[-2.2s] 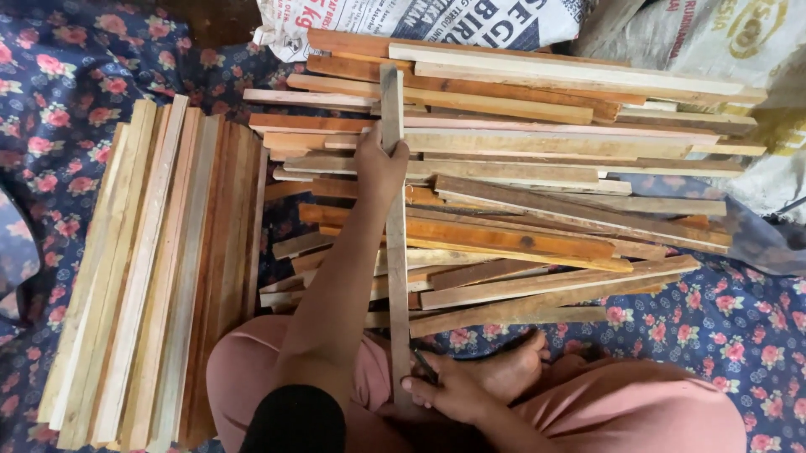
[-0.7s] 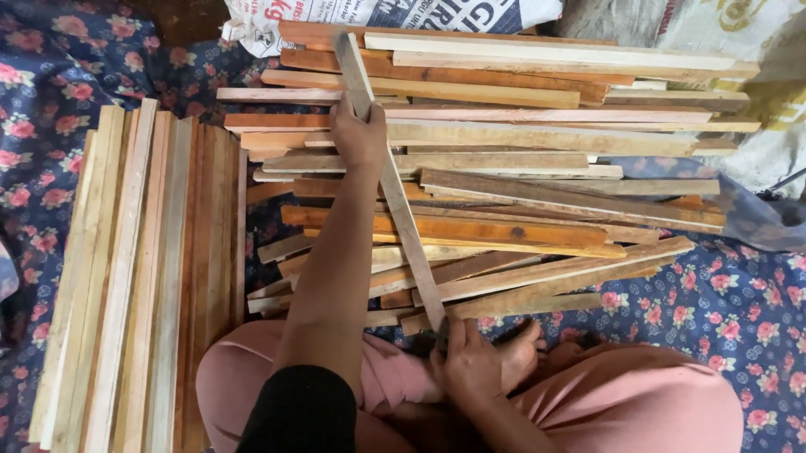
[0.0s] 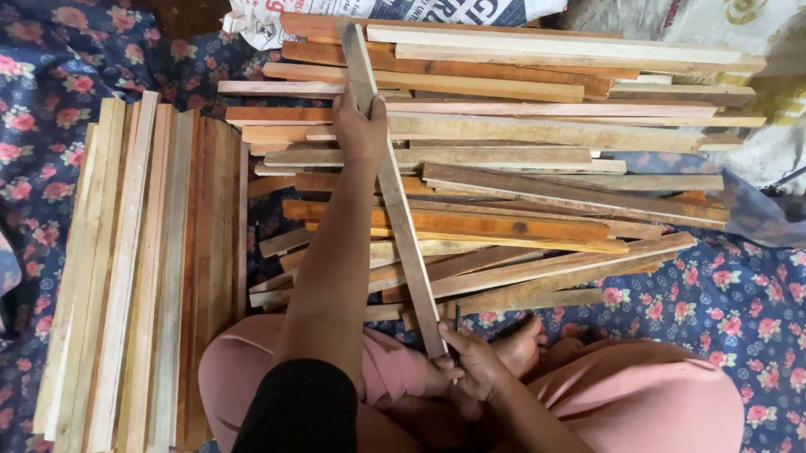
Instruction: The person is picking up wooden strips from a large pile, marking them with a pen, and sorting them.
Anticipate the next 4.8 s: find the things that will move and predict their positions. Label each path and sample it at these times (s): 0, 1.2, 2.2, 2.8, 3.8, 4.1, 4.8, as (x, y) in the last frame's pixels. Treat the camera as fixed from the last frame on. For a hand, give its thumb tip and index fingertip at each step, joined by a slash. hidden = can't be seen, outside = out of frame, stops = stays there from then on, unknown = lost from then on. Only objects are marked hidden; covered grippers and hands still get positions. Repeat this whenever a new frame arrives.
dark green pen: (456, 320) (457, 322) (443, 332) (458, 283) (408, 30) (411, 44) (423, 173)
left hand: (377, 99)/(349, 86) (375, 99)/(351, 84) (372, 92)/(377, 103) (373, 86)/(373, 92) (379, 79)/(374, 101) (381, 84)/(373, 105) (383, 86)/(380, 108)
right hand: (444, 327)/(435, 327) (440, 325)/(427, 311) (419, 345)/(418, 345) (443, 280)/(446, 311) (386, 23)/(383, 18) (390, 41)/(385, 40) (398, 167)/(393, 163)

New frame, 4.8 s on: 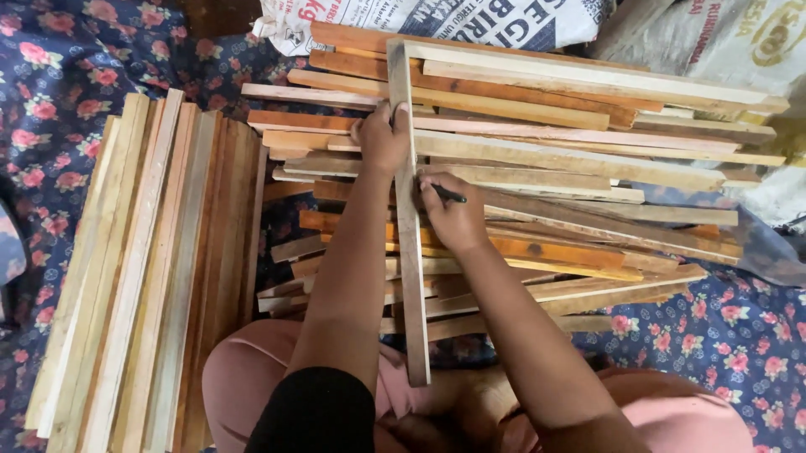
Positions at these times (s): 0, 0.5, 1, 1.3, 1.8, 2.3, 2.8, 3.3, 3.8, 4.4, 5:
dark green pen: (445, 193) (445, 246) (454, 313) (460, 361) (470, 399) (509, 363) (487, 329) (518, 338) (427, 248) (164, 197) (382, 264)
pale cream wooden strip: (417, 214) (412, 209) (414, 212) (414, 214) (416, 214) (416, 214) (433, 217) (446, 247) (383, 303) (105, 300) (96, 264)
left hand: (407, 103)/(401, 124) (409, 104)/(403, 115) (407, 109)/(402, 120) (406, 113)/(397, 120) (407, 114)/(398, 123) (408, 112)/(396, 121) (401, 111)/(390, 109) (456, 276)/(443, 235) (369, 448)/(381, 440) outside/(84, 449) (104, 390)/(83, 386)
right hand: (420, 185)/(415, 181) (427, 240)/(425, 229) (435, 306)/(431, 291) (443, 358)/(438, 341) (452, 397)/(445, 378) (493, 353)/(481, 365) (461, 332)/(453, 332) (484, 343)/(480, 348) (397, 256)/(399, 268) (140, 235)/(156, 195) (359, 280)/(381, 259)

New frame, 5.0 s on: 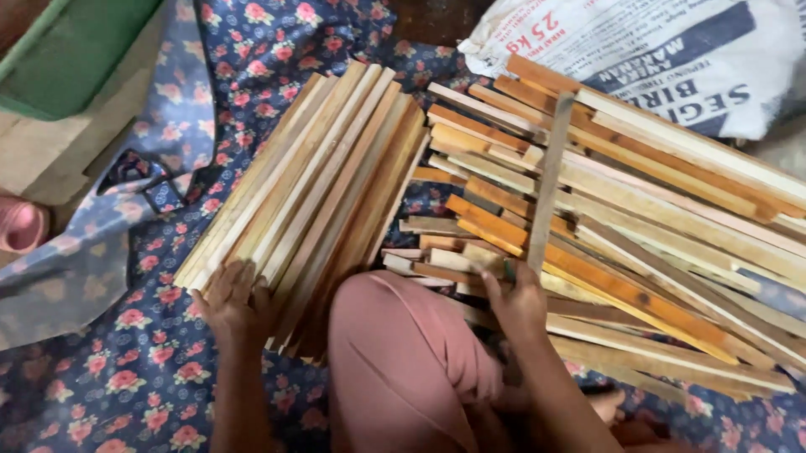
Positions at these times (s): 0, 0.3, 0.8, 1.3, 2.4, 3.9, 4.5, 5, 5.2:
grey-brown wooden template strip: (548, 189) (536, 208) (713, 264) outside (733, 288) (610, 255) (620, 262) (622, 259) (617, 256)
dark green pen: (509, 271) (528, 336) outside outside (671, 443) (574, 368) (580, 369) stops
reddish-brown wooden strip: (699, 296) (699, 296) (715, 305) (720, 317) (586, 259) (579, 261) (594, 264) stops
left hand: (263, 275)/(252, 264) (294, 267)/(276, 250) (626, 306)/(637, 283) (621, 315)/(614, 304) (586, 351)/(573, 320) (609, 273)/(598, 246) (633, 235)/(616, 216) (647, 216)/(618, 225) (644, 212)/(625, 213)
right hand: (483, 276)/(508, 267) (506, 344)/(537, 334) outside/(681, 433) outside/(727, 449) (651, 428)/(660, 424) (570, 363)/(563, 364) (564, 367)/(560, 375) (566, 365)/(564, 378) (572, 363)/(565, 354)

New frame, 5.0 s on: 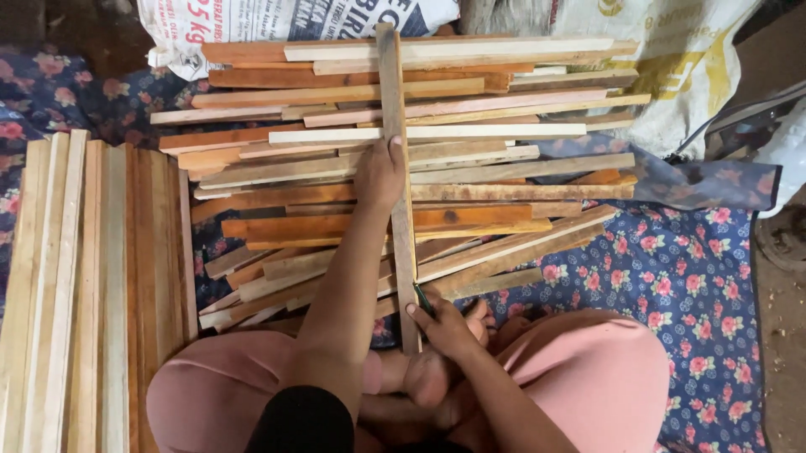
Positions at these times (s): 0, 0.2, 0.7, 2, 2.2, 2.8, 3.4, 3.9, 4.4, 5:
grey-brown wooden template strip: (399, 189) (397, 186) (398, 179) (395, 179) (394, 176) (395, 162) (391, 165) (395, 171) stops
dark green pen: (423, 301) (422, 296) (426, 289) (437, 312) (436, 246) (432, 11) (419, 13) (426, 79) (435, 163) (439, 230)
reddish-brown wooden strip: (409, 195) (407, 190) (408, 183) (405, 183) (404, 179) (404, 165) (402, 167) (405, 173) stops
left hand: (396, 139)/(391, 156) (394, 136)/(390, 142) (393, 134)/(391, 146) (389, 130)/(387, 143) (391, 123)/(388, 142) (390, 112)/(385, 125) (388, 115)/(380, 128) (391, 122)/(385, 141) (394, 125)/(387, 143) (401, 129)/(386, 145)
right hand: (406, 308)/(413, 318) (410, 303)/(411, 295) (412, 296)/(413, 290) (427, 314)/(442, 342) (449, 213)/(439, 246) (409, 5)/outside (396, 12)/(392, 7) (405, 75)/(401, 73) (411, 158)/(409, 157) (419, 224)/(417, 222)

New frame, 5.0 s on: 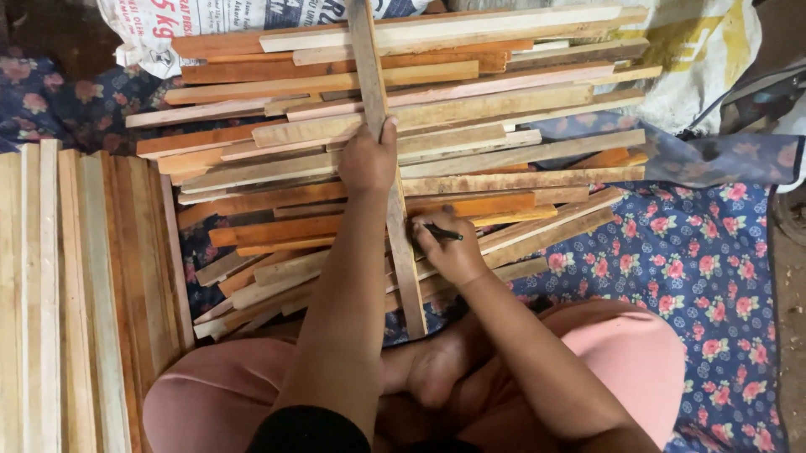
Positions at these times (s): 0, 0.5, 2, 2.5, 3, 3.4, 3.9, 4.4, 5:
grey-brown wooden template strip: (389, 170) (390, 178) (382, 178) (377, 183) (367, 179) stops
dark green pen: (440, 232) (452, 304) (441, 281) (463, 283) (459, 293) (443, 234) (269, 219) outside (6, 368)
reddish-brown wooden strip: (399, 172) (400, 181) (395, 171) (408, 183) (398, 207) (392, 273) (252, 280) outside (4, 335)
left hand: (392, 122)/(377, 140) (388, 123)/(381, 139) (384, 125)/(369, 140) (372, 138)/(351, 119) (405, 281)/(401, 267) (368, 369)/(369, 340) outside outside outside
right hand: (417, 227)/(415, 224) (435, 303)/(431, 293) (417, 292)/(417, 294) (434, 286)/(433, 296) (423, 296)/(424, 309) (418, 234)/(409, 241) (237, 237)/(256, 247) outside outside

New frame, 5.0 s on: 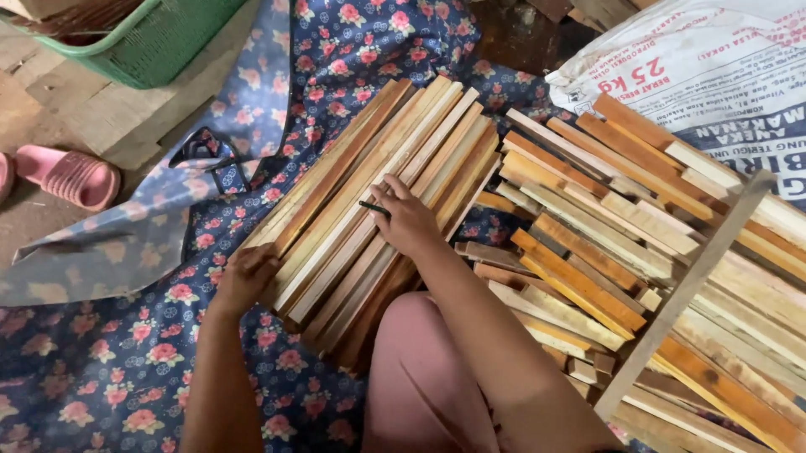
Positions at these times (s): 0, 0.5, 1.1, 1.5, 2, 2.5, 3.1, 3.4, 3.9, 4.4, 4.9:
grey-brown wooden template strip: (680, 296) (680, 296) (764, 326) outside outside outside (763, 324) (744, 310) (724, 312) (725, 306) (724, 302)
dark green pen: (375, 209) (535, 286) outside outside outside outside (707, 421) (685, 403) (688, 406) (700, 415) (635, 419)
reddish-brown wooden strip: (334, 172) (328, 157) (357, 171) (357, 171) (357, 171) (357, 171) (357, 171) (357, 171) hidden hidden hidden
tan and orange wooden strip: (737, 352) (737, 352) (759, 381) (736, 376) (676, 350) (680, 298) (660, 293) (662, 290) (673, 292) stops
left hand: (276, 266)/(272, 249) (278, 230)/(270, 230) (693, 324)/(706, 302) (685, 326)/(690, 320) (593, 389)/(609, 354) (597, 423)/(594, 397) (647, 396)/(636, 384) (712, 353)/(701, 340) (764, 314)/(747, 287) (778, 310)/(747, 278) (777, 311)/(747, 279)
right hand: (373, 213)/(371, 188) (524, 285)/(533, 261) outside outside outside outside (691, 411)/(716, 416) (673, 396)/(698, 399) (675, 396)/(716, 394) (687, 406)/(701, 402) (617, 423)/(660, 414)

